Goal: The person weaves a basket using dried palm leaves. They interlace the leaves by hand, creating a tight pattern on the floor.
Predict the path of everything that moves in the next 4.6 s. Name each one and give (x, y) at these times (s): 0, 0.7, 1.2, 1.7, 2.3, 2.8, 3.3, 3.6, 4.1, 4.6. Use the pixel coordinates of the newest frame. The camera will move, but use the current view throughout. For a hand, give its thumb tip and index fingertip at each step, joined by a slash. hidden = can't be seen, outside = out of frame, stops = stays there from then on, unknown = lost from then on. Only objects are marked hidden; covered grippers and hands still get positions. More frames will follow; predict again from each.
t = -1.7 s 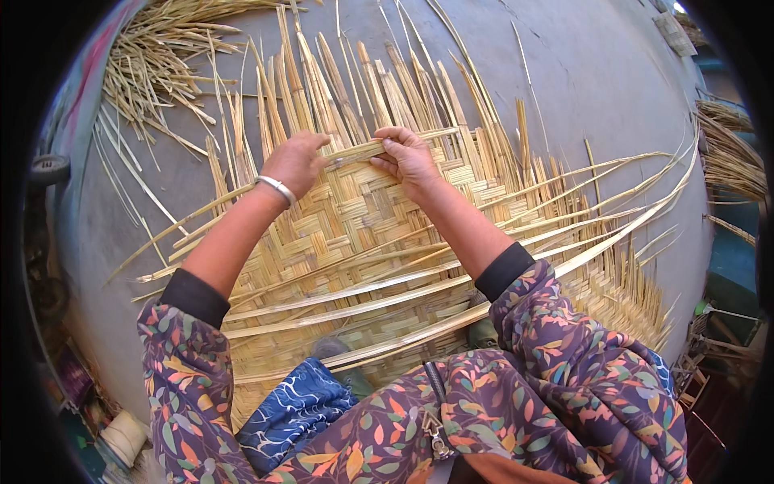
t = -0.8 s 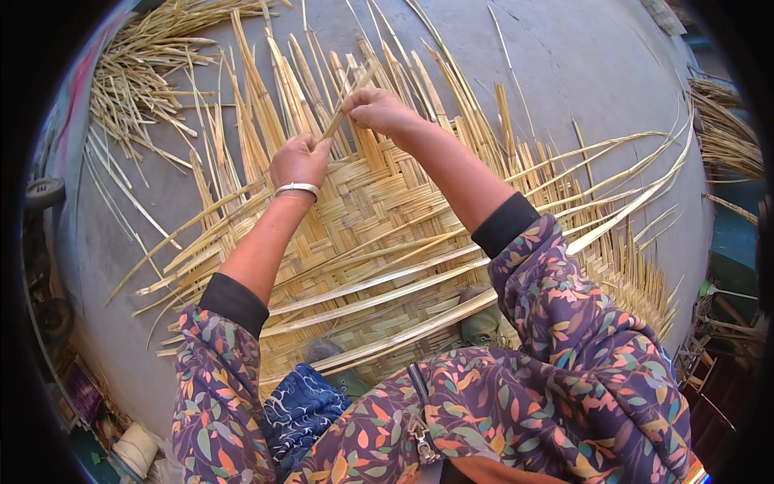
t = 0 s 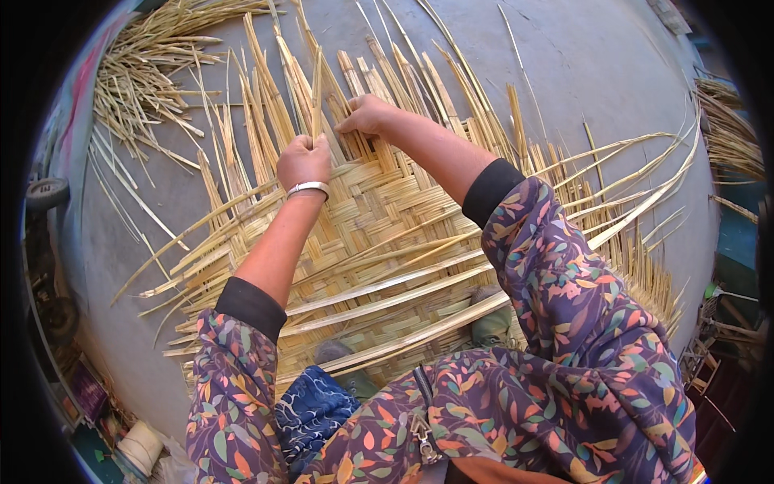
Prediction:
long thin palm leaf weaving strip: (316, 136) (332, 150) (340, 146) (277, 176) (275, 177) (276, 174) (274, 172) (277, 174) (277, 167) (282, 172)
left hand: (324, 137)/(316, 155) (337, 147)/(332, 154) (337, 149)/(337, 144) (263, 175)/(251, 167) (272, 191)/(261, 190) (266, 176)/(262, 182) (266, 179)/(260, 189) (269, 183)/(261, 192) (270, 175)/(259, 180) (274, 175)/(265, 182)
right hand: (334, 132)/(339, 123) (350, 103)/(347, 97) (399, 120)/(393, 116) (374, 132)/(383, 121) (382, 130)/(398, 124) (390, 125)/(394, 123) (377, 131)/(391, 126) (379, 135)/(394, 127) (380, 124)/(400, 118) (386, 127)/(403, 123)

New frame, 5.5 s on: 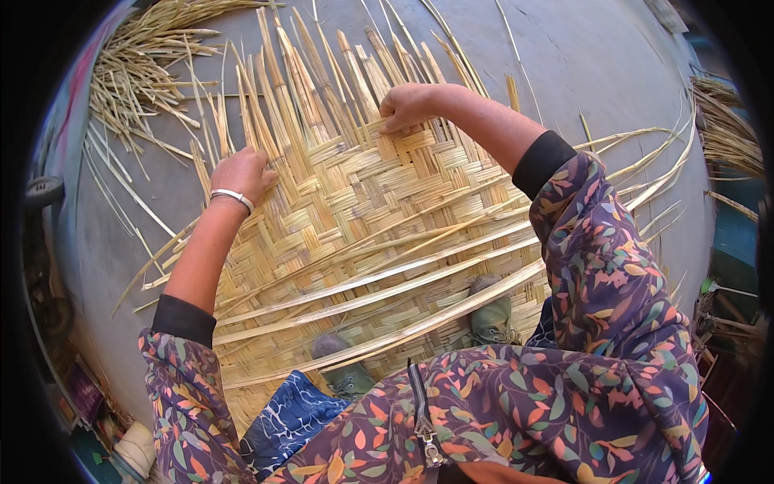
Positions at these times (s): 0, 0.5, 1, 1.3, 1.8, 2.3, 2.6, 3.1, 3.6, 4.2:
long thin palm leaf weaving strip: (281, 163) (388, 120) (388, 114) (381, 110) (373, 98) (365, 99) (370, 97) (367, 97) (366, 98) (379, 97)
left hand: (274, 172)/(266, 166) (396, 131)/(390, 127) (394, 119)/(380, 123) (389, 113)/(376, 122) (381, 104)/(370, 117) (374, 104)/(366, 117) (377, 103)/(369, 116) (376, 103)/(369, 115) (373, 102)/(368, 114) (385, 104)/(374, 118)
right hand: (384, 133)/(396, 131) (424, 126)/(415, 124) (419, 91)/(425, 71) (403, 68)/(413, 67) (386, 61)/(383, 58) (372, 66)/(371, 60) (379, 62)/(375, 57) (384, 57)/(377, 51) stops

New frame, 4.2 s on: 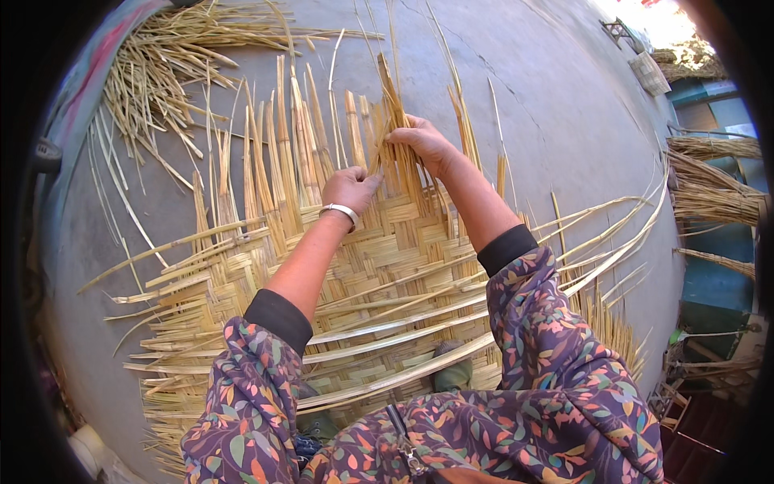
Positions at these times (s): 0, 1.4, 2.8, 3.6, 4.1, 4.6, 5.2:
long thin palm leaf weaving strip: (375, 169) (308, 207) (230, 225) (223, 236) (220, 196) (226, 180) (229, 168)
left hand: (379, 177)/(367, 188) (367, 182)/(364, 173) (206, 254)/(202, 227) (205, 240)/(201, 235) (232, 214)/(237, 213) (251, 212)/(243, 214) (254, 207)/(251, 207)
right hand: (388, 135)/(382, 129) (386, 146)/(389, 146) (351, 237)/(358, 200) (262, 232)/(266, 226) (260, 217)/(265, 215) (257, 210)/(265, 211) (258, 207)/(266, 208)

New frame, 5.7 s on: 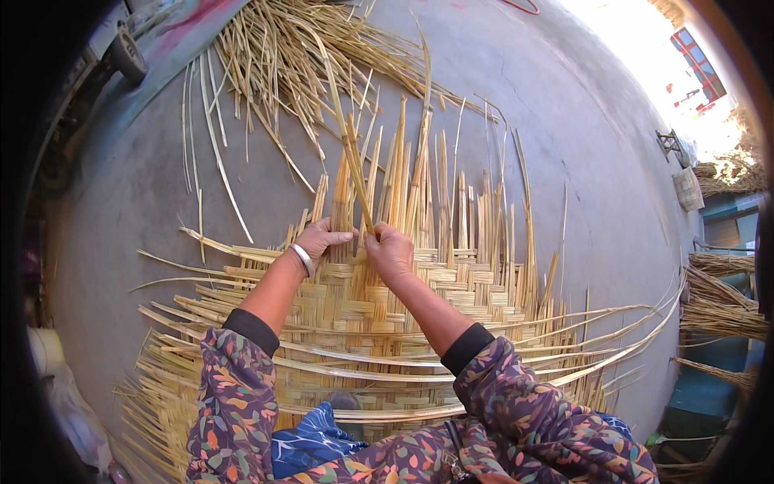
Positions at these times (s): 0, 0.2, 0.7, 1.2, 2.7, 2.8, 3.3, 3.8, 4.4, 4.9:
long thin palm leaf weaving strip: (356, 181) (355, 179) (361, 179) (312, 204) (308, 233) (308, 235) (308, 239) (307, 235) (309, 234) (266, 223)
left hand: (351, 234)/(355, 226) (351, 234)/(357, 224) (350, 230)/(353, 222) (342, 220)/(345, 213) (307, 231)/(289, 229) (303, 233)/(287, 233) (305, 239)/(292, 240) (297, 233)/(287, 234) (297, 234)/(287, 235) (294, 302)/(291, 294)
right hand: (366, 235)/(373, 236) (366, 233)/(372, 234) (367, 233)/(374, 235) (359, 242)/(365, 239) (412, 269)/(420, 242) (410, 269)/(417, 242) (411, 272)/(419, 246) (440, 264)/(453, 240) (438, 269)/(453, 245) (435, 289)/(437, 263)

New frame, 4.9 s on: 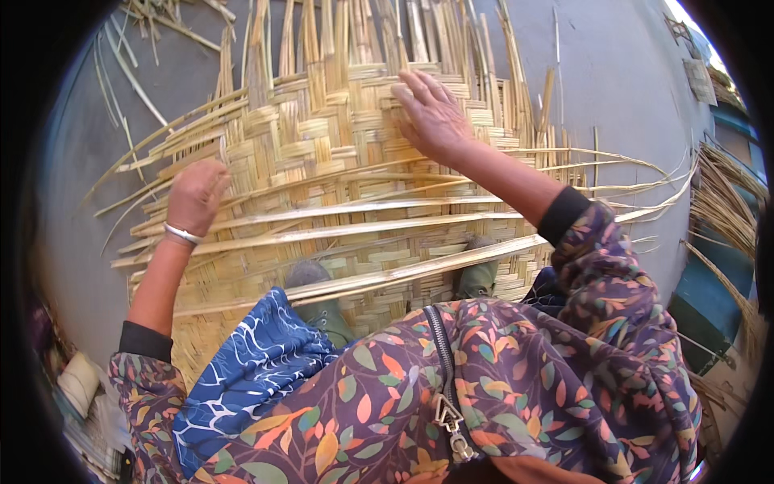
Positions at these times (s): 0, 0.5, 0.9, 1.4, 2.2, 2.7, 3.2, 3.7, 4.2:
wide pale palm leaf strip: (399, 203) (399, 203) (327, 202) (310, 231) (335, 219) (325, 215) stops
bunch of broad palm leaf strips: (411, 270) (411, 270) (411, 270) (411, 270) (342, 273) (345, 246) (331, 228) (301, 210) (279, 224)
left hand: (225, 179)/(221, 171) (248, 285)/(245, 280) (271, 295)/(270, 288) (215, 239)/(221, 230) (255, 295)/(248, 284) (251, 279)/(245, 277) (245, 257)/(221, 266) (227, 253)/(225, 248) (181, 249)/(181, 241)
right hand: (396, 118)/(393, 87) (370, 209)/(360, 202) (351, 225)/(346, 218) (340, 223)/(359, 216) (364, 216)/(366, 204) (376, 259)/(376, 245) (348, 219)/(360, 219) (341, 204)/(363, 206) (355, 218)/(376, 220)

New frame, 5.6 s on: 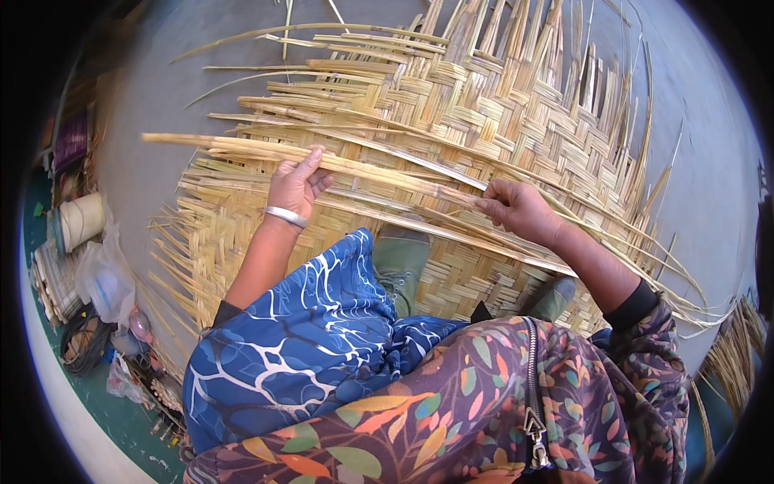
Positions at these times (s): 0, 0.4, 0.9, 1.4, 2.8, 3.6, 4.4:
bunch of broad palm leaf strips: (435, 190) (460, 190) (457, 221) stops
narrow tan palm leaf strip: (472, 157) (472, 157) (472, 157) (491, 160) (461, 181) (451, 176) (427, 171)
left hand: (316, 152)/(321, 150) (312, 144)/(317, 139) (323, 168)/(324, 165) (345, 180)/(357, 202) (364, 148)/(375, 144) (362, 147)/(364, 150) (392, 161)/(394, 160)
right hand: (480, 208)/(487, 208) (497, 205)/(511, 206) (483, 188)/(488, 180) (491, 169)/(496, 170) (475, 194)/(476, 189) (464, 183)/(468, 183) (430, 176)/(437, 177)

